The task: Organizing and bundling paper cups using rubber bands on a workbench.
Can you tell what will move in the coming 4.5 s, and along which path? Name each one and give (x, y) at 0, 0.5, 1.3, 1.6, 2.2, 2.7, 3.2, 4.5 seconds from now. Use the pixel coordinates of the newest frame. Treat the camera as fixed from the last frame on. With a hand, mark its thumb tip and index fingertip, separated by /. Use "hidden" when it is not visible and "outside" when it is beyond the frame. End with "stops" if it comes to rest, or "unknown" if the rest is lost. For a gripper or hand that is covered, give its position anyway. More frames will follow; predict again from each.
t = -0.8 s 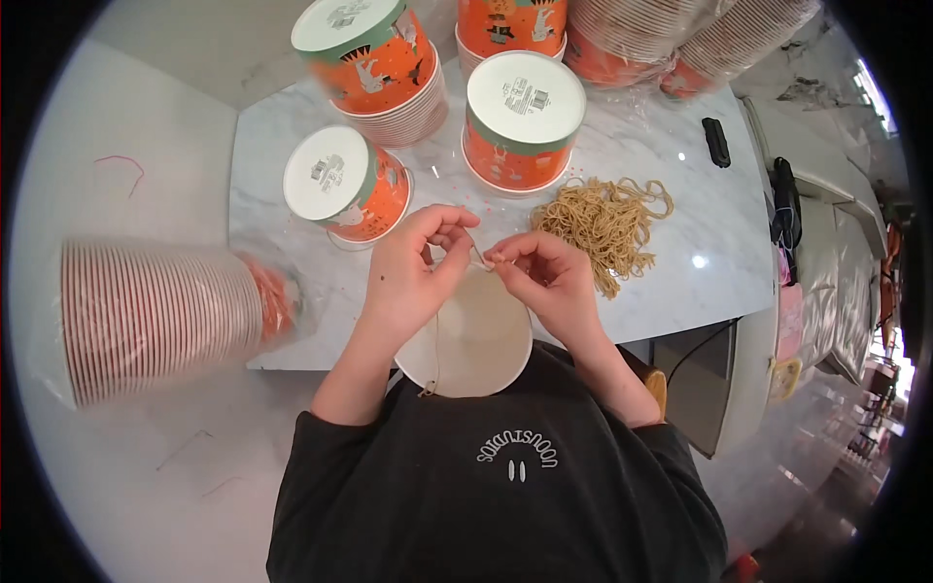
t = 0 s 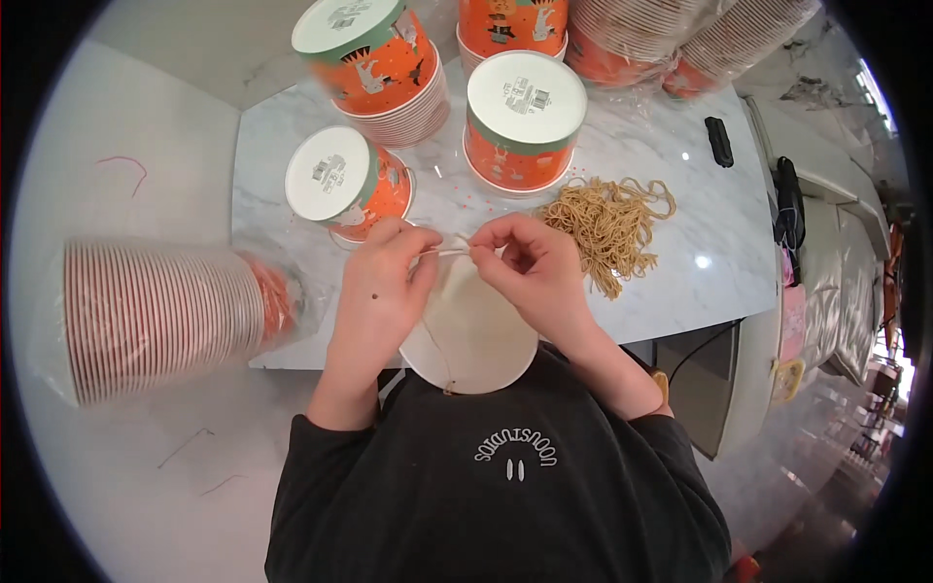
open paper bucket with white interior: (468, 326) (451, 323) (447, 325) (446, 331) (447, 332) (449, 329) stops
right hand: (478, 255)/(479, 248) (453, 255)/(455, 245) (441, 277)/(444, 254) (434, 275)/(447, 260) (441, 271)/(442, 258) (446, 252)/(449, 241) (449, 242)/(449, 232) (450, 245)/(454, 238)

